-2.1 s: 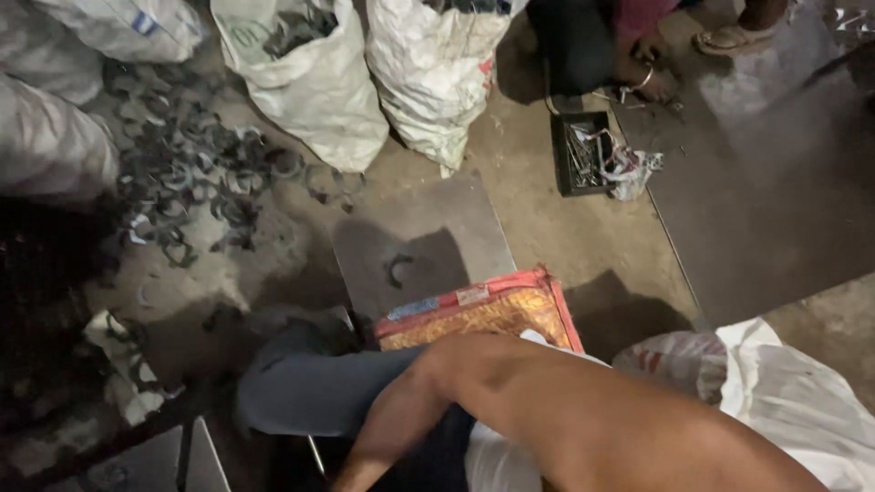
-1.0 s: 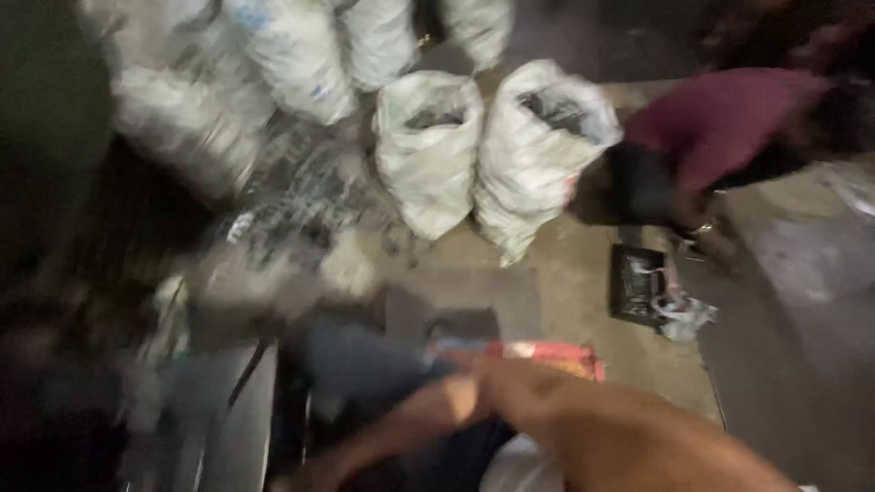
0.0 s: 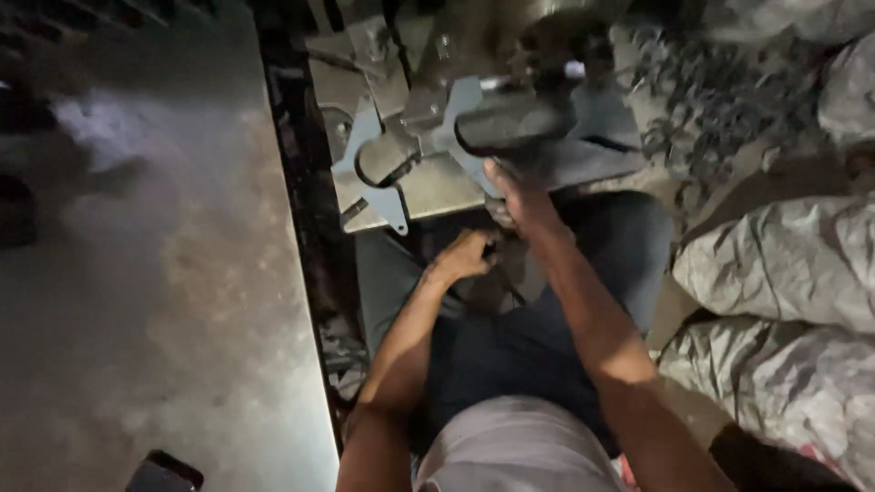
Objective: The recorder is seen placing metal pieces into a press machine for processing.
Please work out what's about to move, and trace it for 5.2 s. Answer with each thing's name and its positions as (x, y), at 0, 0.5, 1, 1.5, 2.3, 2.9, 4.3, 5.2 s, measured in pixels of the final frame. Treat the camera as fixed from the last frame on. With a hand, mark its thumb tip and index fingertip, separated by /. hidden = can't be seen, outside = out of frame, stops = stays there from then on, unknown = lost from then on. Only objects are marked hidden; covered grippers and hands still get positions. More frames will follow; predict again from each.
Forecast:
grey metal plate with curved cutout: (447, 137) (442, 142) (421, 134) (422, 127) (461, 146) (446, 172) (475, 137) (495, 96)
left hand: (499, 260)/(503, 244) (506, 261)/(505, 247) (503, 252)/(502, 236) (503, 249)/(508, 230) (438, 177)/(427, 137) (428, 168)/(427, 164) (469, 187)/(468, 168) (453, 155)/(452, 147)
right hand: (490, 167)/(483, 172) (481, 173)/(475, 185) (466, 163)/(465, 187) (462, 155)/(455, 170) (522, 133)/(492, 160) (507, 198)/(493, 184) (492, 149)/(518, 79) (542, 128)/(537, 114)

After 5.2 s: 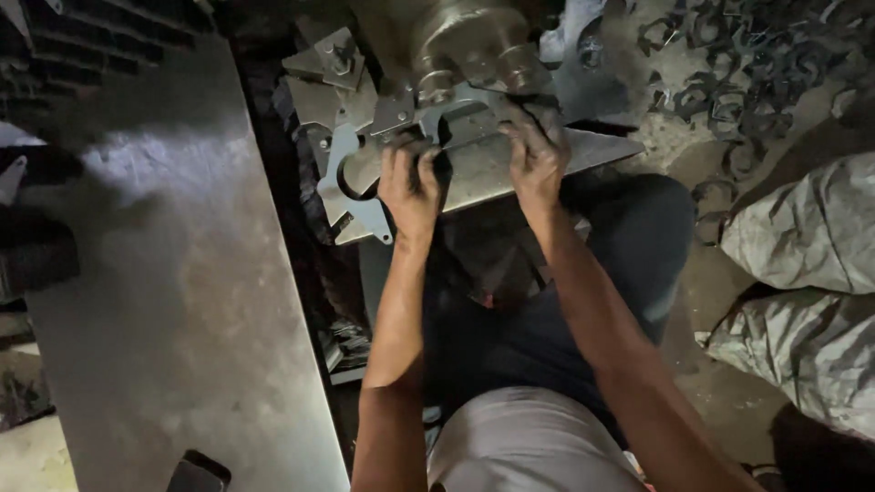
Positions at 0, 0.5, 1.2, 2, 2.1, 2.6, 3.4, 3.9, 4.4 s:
grey metal plate with curved cutout: (465, 96) (477, 111) (461, 123) hidden hidden hidden hidden hidden hidden
grey metal plate with curved cutout: (331, 186) (331, 186) (338, 174) (350, 195) (344, 192) (345, 173) (373, 167) (450, 103) (462, 101)
left hand: (425, 156)/(423, 148) (432, 162)/(435, 157) (317, 187)/(319, 193) (403, 173)/(410, 188) (404, 174)/(411, 184) (405, 193)/(393, 186) (386, 167)/(378, 171) (427, 172)/(429, 175) (438, 170)/(438, 165)
right hand: (515, 126)/(510, 112) (522, 136)/(516, 116) (535, 139)/(540, 119) (448, 192)/(440, 206) (447, 184)/(441, 202) (484, 149)/(469, 157) (451, 196)/(430, 188) (455, 168)/(443, 147) (455, 162)/(443, 143)

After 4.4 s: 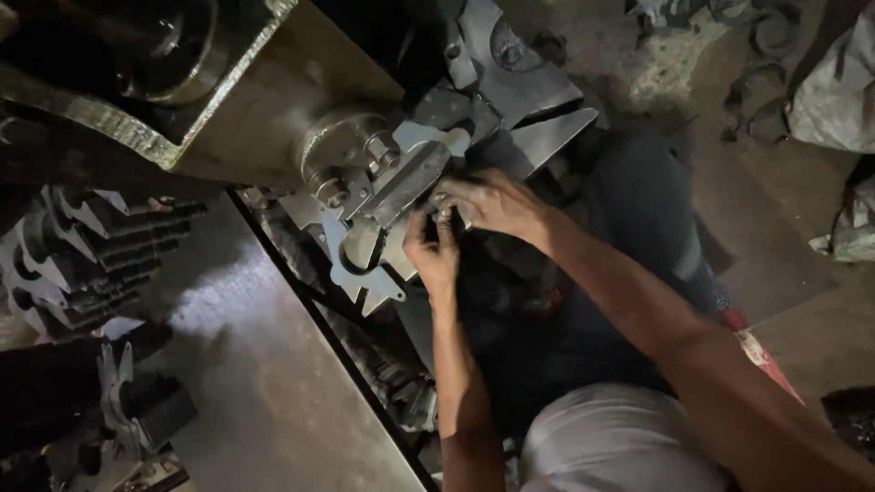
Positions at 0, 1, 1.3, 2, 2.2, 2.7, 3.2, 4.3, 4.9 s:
grey metal plate with curved cutout: (424, 164) (411, 155) (411, 157) (422, 179) (428, 183) (571, 86) hidden hidden hidden
grey metal plate with curved cutout: (338, 267) (338, 267) (338, 267) (338, 267) (338, 267) (355, 265) (402, 264) (375, 238) (390, 240)
left hand: (443, 209)/(442, 204) (417, 198)/(389, 192) (405, 217)/(396, 208) (411, 218)/(404, 215) (408, 225)/(384, 219) (342, 269)/(327, 279) (407, 262)/(401, 268) (400, 258)/(380, 255) (376, 220)/(373, 218)
right hand: (454, 198)/(438, 186) (465, 182)/(457, 154) (474, 165)/(457, 150) (472, 170)/(467, 159) (466, 181)/(468, 151) (572, 102)/(583, 91) (460, 257)/(467, 269) (454, 193)/(468, 209) (446, 210)/(421, 212)

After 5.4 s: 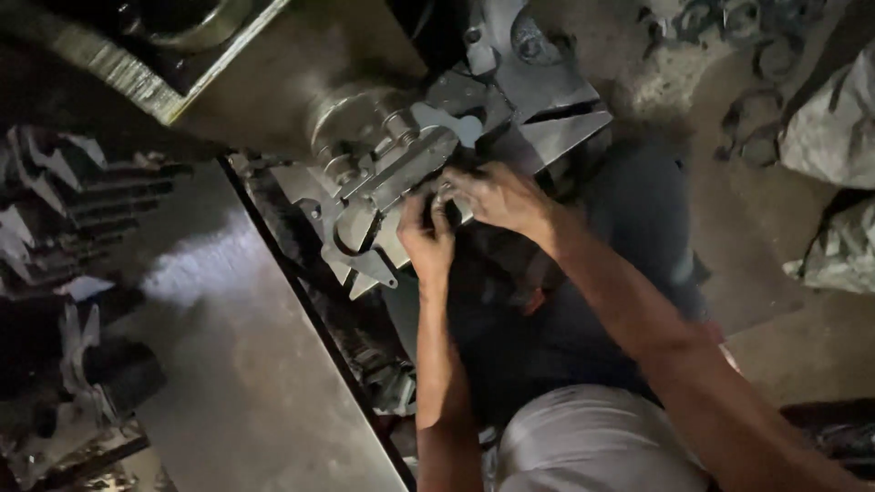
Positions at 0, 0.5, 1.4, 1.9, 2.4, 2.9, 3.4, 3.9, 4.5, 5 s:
grey metal plate with curved cutout: (431, 148) (437, 144) (435, 144) (445, 144) (456, 156) (439, 150) hidden hidden hidden hidden
grey metal plate with curved cutout: (332, 247) (332, 247) (332, 247) (332, 247) (332, 247) (349, 228) (344, 225) (353, 231) (402, 223) (389, 211)
left hand: (435, 199)/(434, 186) (449, 197)/(440, 203) (427, 184)/(397, 173) (423, 198)/(423, 194) (420, 195)/(420, 191) (344, 227)/(326, 248) (310, 236)/(302, 239) (344, 223)/(320, 233) (397, 220)/(395, 231) (400, 226)/(392, 224)
right hand: (460, 193)/(445, 176) (457, 182)/(441, 171) (482, 165)/(479, 141) (505, 149)/(488, 136) (493, 153)/(493, 134) (502, 148)/(508, 134) (504, 161)/(510, 167) (457, 238)/(458, 231) (451, 235)/(444, 249) (438, 214)/(438, 231)

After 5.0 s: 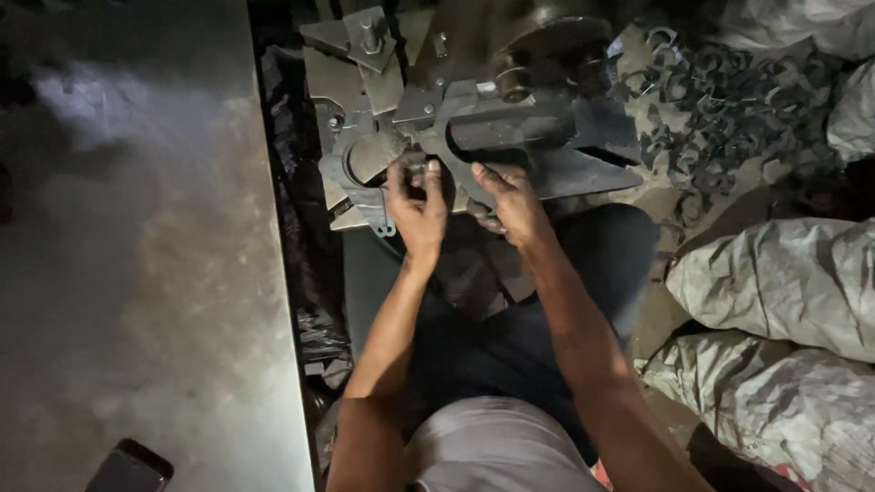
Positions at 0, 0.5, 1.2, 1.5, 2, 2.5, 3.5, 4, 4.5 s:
grey metal plate with curved cutout: (437, 139) (426, 138) (471, 119) (486, 86) (519, 99) (493, 103) (511, 118) (517, 126) hidden
grey metal plate with curved cutout: (336, 167) (336, 167) (336, 167) (336, 167) (336, 167) (336, 167) (336, 167) (367, 176) (372, 135)
left hand: (430, 164)/(420, 159) (409, 169)/(374, 162) (440, 133)/(443, 128) (454, 140)/(456, 131) (492, 146)/(476, 144) (465, 133)/(468, 102) (452, 156)/(449, 150) (352, 169)/(339, 157) (346, 144)/(341, 145)
right hand: (475, 165)/(466, 183) (479, 122)/(470, 157) (482, 152)/(472, 151) (480, 146)/(472, 127) (489, 145)/(489, 99) (485, 152)/(483, 126) (538, 143)/(540, 130) (578, 143)/(581, 135) (541, 159)/(548, 168)

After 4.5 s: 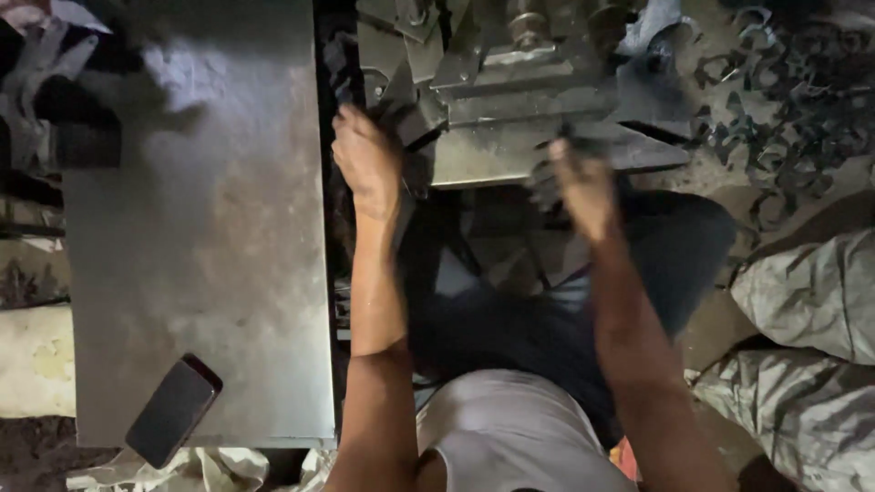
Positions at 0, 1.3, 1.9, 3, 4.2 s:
grey metal plate with curved cutout: (386, 120) (511, 113) (483, 124) (514, 74) (523, 54)
left hand: (360, 130)/(355, 131) (501, 154)/(482, 136) (469, 113)/(465, 108) (498, 140)/(493, 133) (486, 104)/(479, 93)
right hand: (560, 146)/(569, 156) (583, 128)/(568, 139) (564, 122)/(553, 120) (521, 97)/(523, 72) (572, 93)/(565, 75)

